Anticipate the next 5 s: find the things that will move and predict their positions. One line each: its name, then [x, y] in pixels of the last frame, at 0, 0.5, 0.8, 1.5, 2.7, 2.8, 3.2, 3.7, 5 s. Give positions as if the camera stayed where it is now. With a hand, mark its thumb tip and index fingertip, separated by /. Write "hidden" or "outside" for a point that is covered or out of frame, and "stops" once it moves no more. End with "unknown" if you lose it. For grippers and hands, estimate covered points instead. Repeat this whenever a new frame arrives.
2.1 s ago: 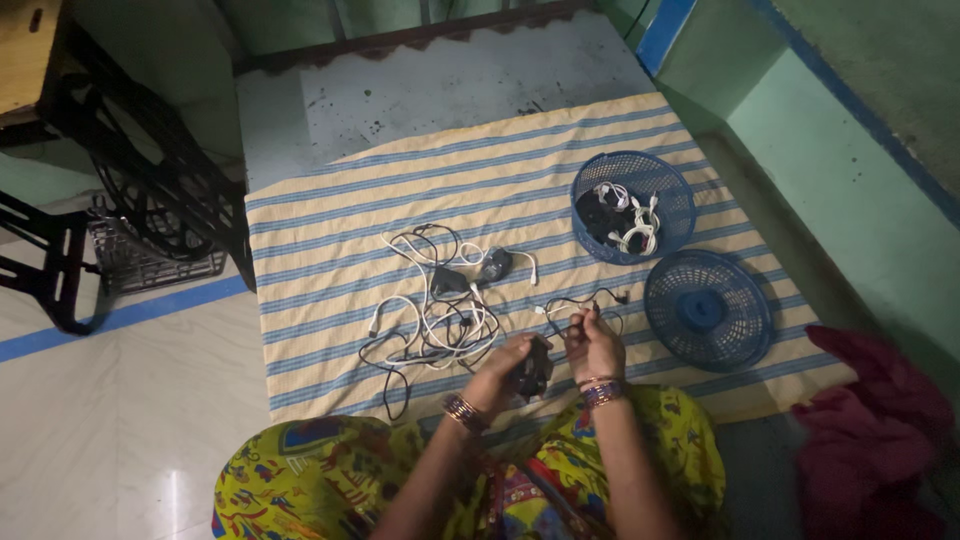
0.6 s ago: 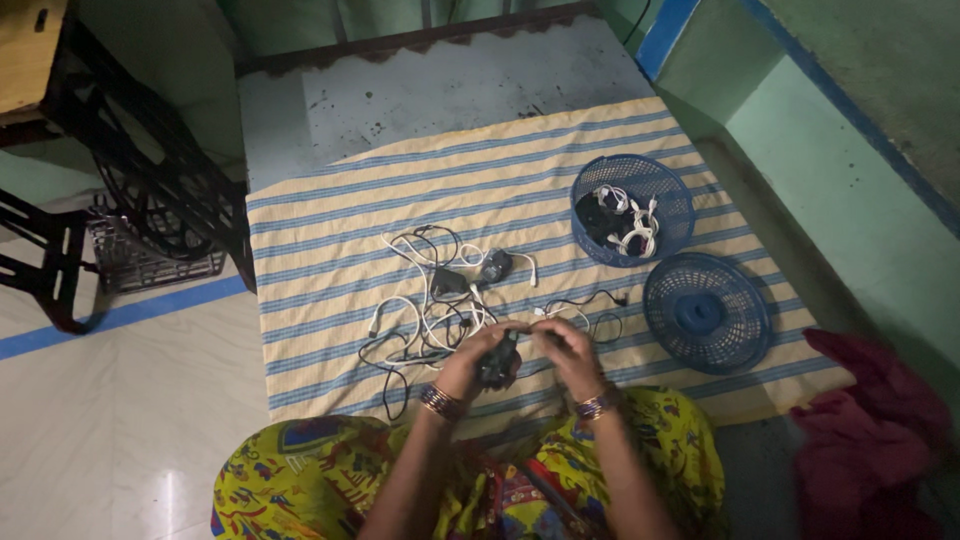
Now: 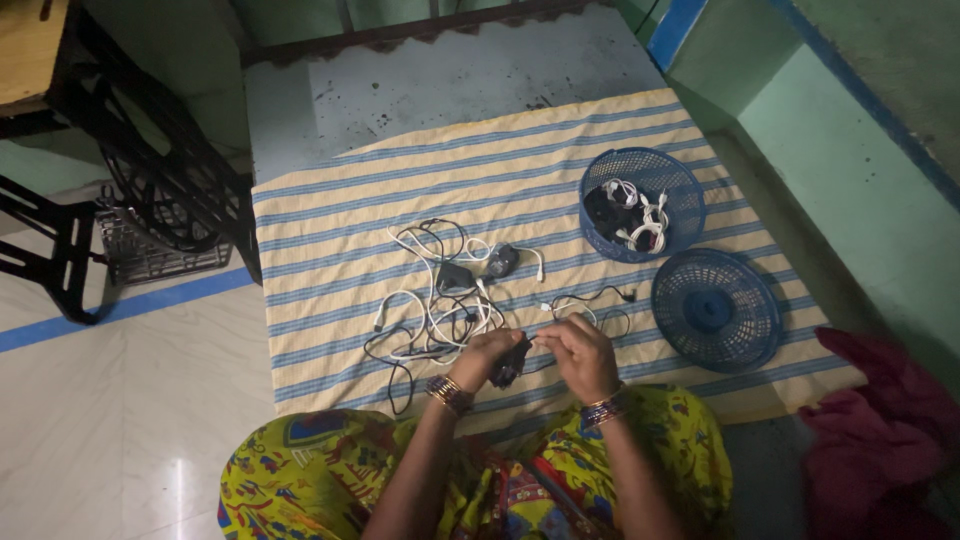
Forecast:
black charger with coiled cord: [509, 361] [506, 358] [498, 347] [482, 332] [491, 342] [492, 341] [502, 344] [507, 350] [507, 357]
left hand: [516, 331]/[522, 346] [511, 326]/[516, 342] [508, 326]/[509, 325] [470, 310]/[477, 303] [485, 320]/[485, 320] [478, 316]/[488, 317] [489, 319]/[506, 324] [500, 324]/[513, 331] [525, 370]/[523, 355]
right hand: [542, 335]/[543, 331] [529, 343]/[533, 341] [524, 340]/[533, 336] [505, 351]/[509, 353] [515, 357]/[507, 356] [511, 360]/[503, 361] [514, 371]/[514, 385] [512, 386]/[516, 396] [543, 350]/[541, 347]

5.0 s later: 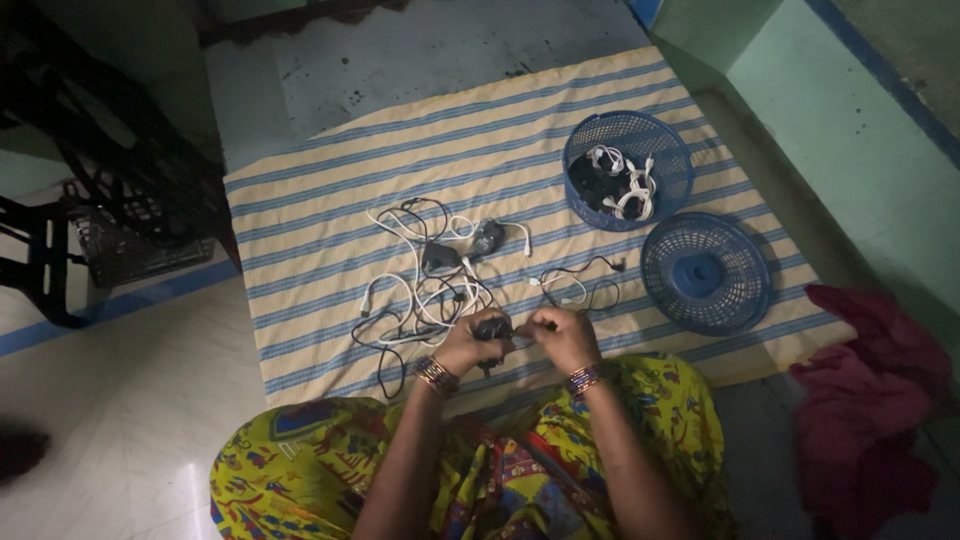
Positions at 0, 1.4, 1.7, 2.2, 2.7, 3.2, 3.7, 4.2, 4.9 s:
left hand: [510, 348]/[507, 333] [507, 333]/[511, 324] [491, 314]/[499, 316] [473, 309]/[496, 312] [456, 296]/[497, 308] [455, 298]/[493, 307] [451, 299]/[481, 304] [472, 301]/[494, 316] [462, 301]/[489, 311]
right hand: [528, 327]/[526, 324] [539, 304]/[543, 301] [538, 307]/[538, 296] [519, 322]/[516, 313] [510, 320]/[518, 313] [515, 320]/[523, 313] [500, 332]/[501, 325] stops

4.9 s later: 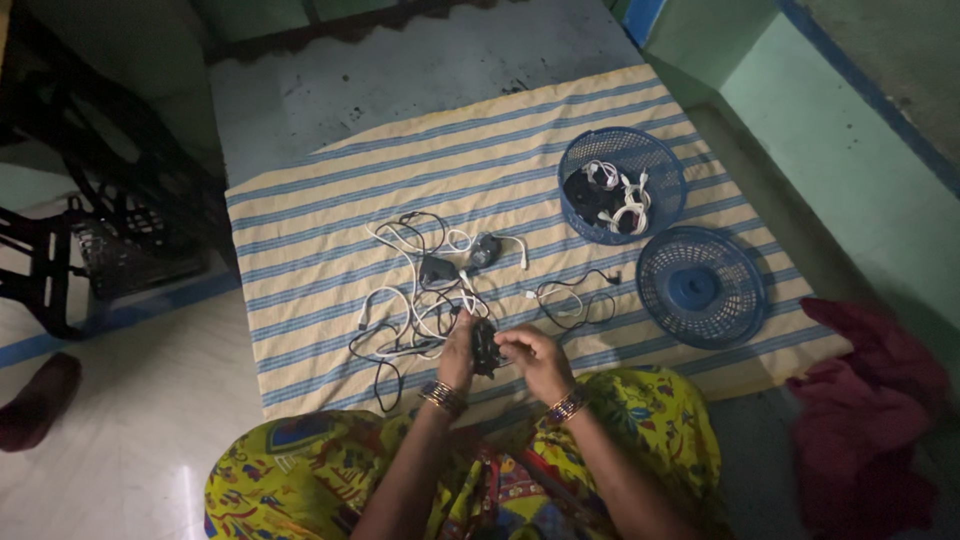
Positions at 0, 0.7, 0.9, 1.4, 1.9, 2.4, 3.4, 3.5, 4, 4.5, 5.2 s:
black charger with coiled cord: [485, 347] [478, 348] [479, 346] [485, 354] [483, 346] [477, 336] [498, 372] [499, 378] [498, 372] [503, 361] [491, 356]
left hand: [459, 313]/[486, 324] [453, 310]/[485, 330] [453, 312]/[484, 331] [463, 313]/[488, 338] [455, 311]/[485, 323] [471, 315]/[476, 313] [494, 331]/[510, 373] [521, 357]/[514, 373] [509, 362]/[514, 362] [510, 382]/[514, 360] [510, 357]/[498, 346]
right hand: [502, 348]/[499, 340] [495, 353]/[489, 343] [495, 352]/[490, 341] [499, 351]/[498, 345] [499, 341]/[496, 336] [513, 319]/[503, 314] [523, 311]/[532, 299] [520, 312]/[529, 297] [528, 313]/[527, 299] [526, 323]/[524, 308] [515, 333]/[519, 318]

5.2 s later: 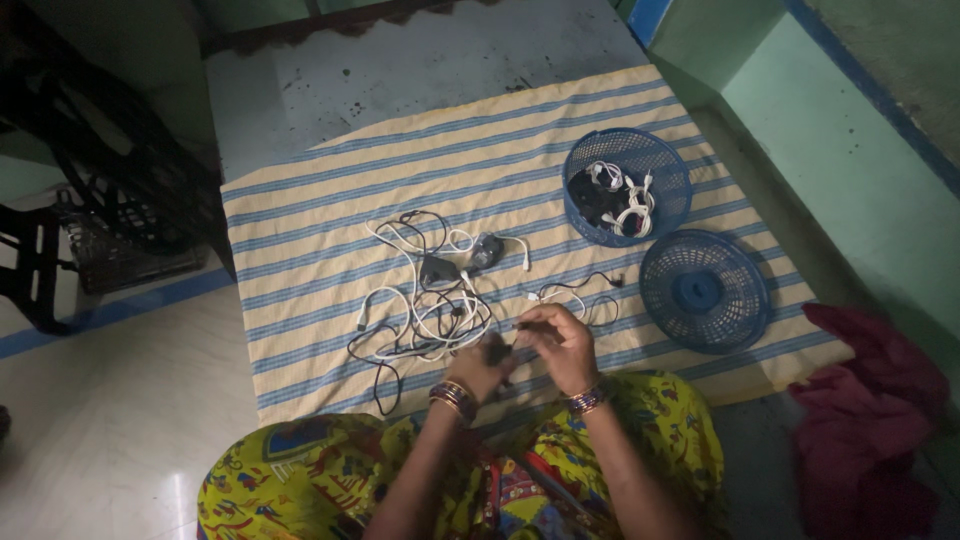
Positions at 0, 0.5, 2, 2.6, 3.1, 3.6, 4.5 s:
left hand: [516, 358]/[502, 346] [488, 333]/[503, 335] [502, 338]/[504, 320] [493, 333]/[494, 316] [507, 349]/[497, 330] [507, 355]/[498, 322] [501, 348]/[498, 331]
right hand: [522, 334]/[526, 318] [519, 333]/[525, 310] [531, 320]/[529, 328] [526, 333]/[519, 341] stops

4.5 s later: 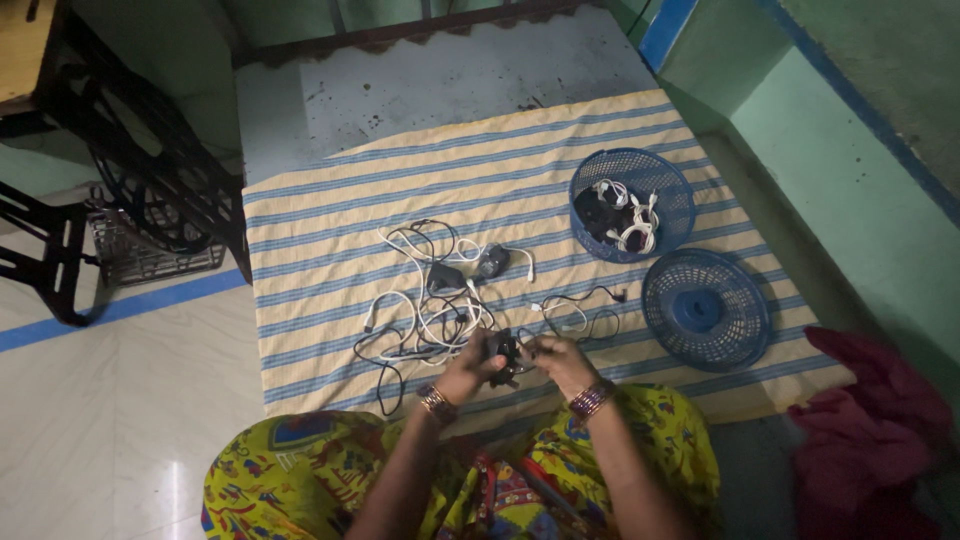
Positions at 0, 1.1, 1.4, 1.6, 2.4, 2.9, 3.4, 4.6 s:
black charger with coiled cord: [502, 357] [502, 348] [505, 344] [505, 341] [475, 333] [476, 331] [500, 350] [506, 358]
left hand: [504, 359]/[502, 341] [514, 370]/[498, 336] [510, 363]/[503, 323] [512, 363]/[500, 320] [488, 346]/[478, 315] [494, 343]/[479, 314] [492, 357]/[512, 332] [515, 368]/[509, 334]
right hand: [526, 353]/[526, 354] [507, 358]/[513, 359] [512, 355]/[516, 349] [515, 353]/[524, 347] [548, 341]/[534, 341] [616, 321]/[599, 333] [581, 308]/[583, 309] [528, 355]/[529, 339]

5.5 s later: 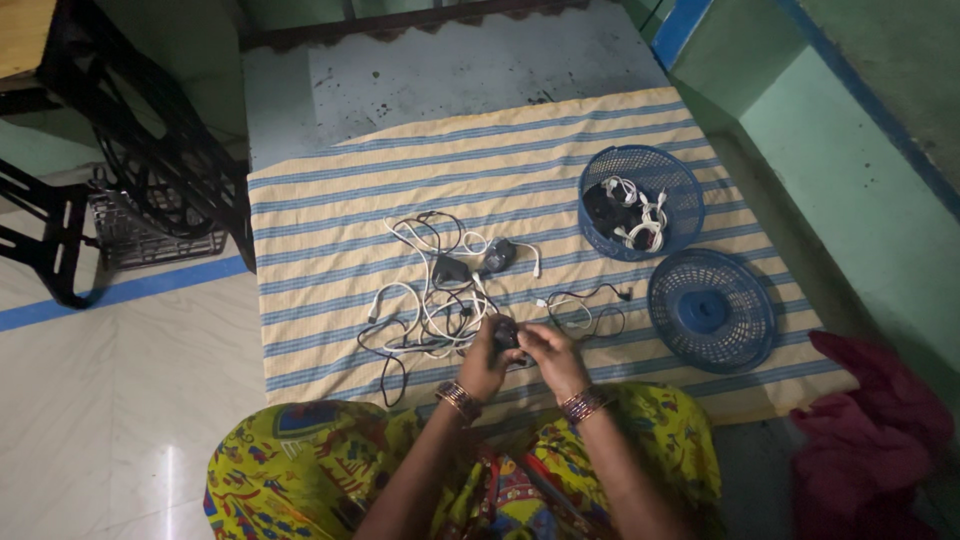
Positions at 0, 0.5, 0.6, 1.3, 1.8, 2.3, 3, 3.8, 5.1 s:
left hand: [523, 352]/[506, 316] [514, 345]/[499, 311] [507, 345]/[488, 313] [506, 348]/[493, 310] [513, 351]/[495, 309] [504, 347]/[487, 313] [500, 332]/[508, 313] [520, 354]/[511, 318] [515, 371]/[517, 333]
right hand: [523, 335]/[518, 328] [518, 338]/[522, 334] [534, 328]/[534, 327] [506, 348]/[518, 328] [517, 337]/[522, 332] [596, 312]/[593, 309] [546, 328]/[537, 315] [531, 339]/[533, 325] [526, 353]/[521, 338]

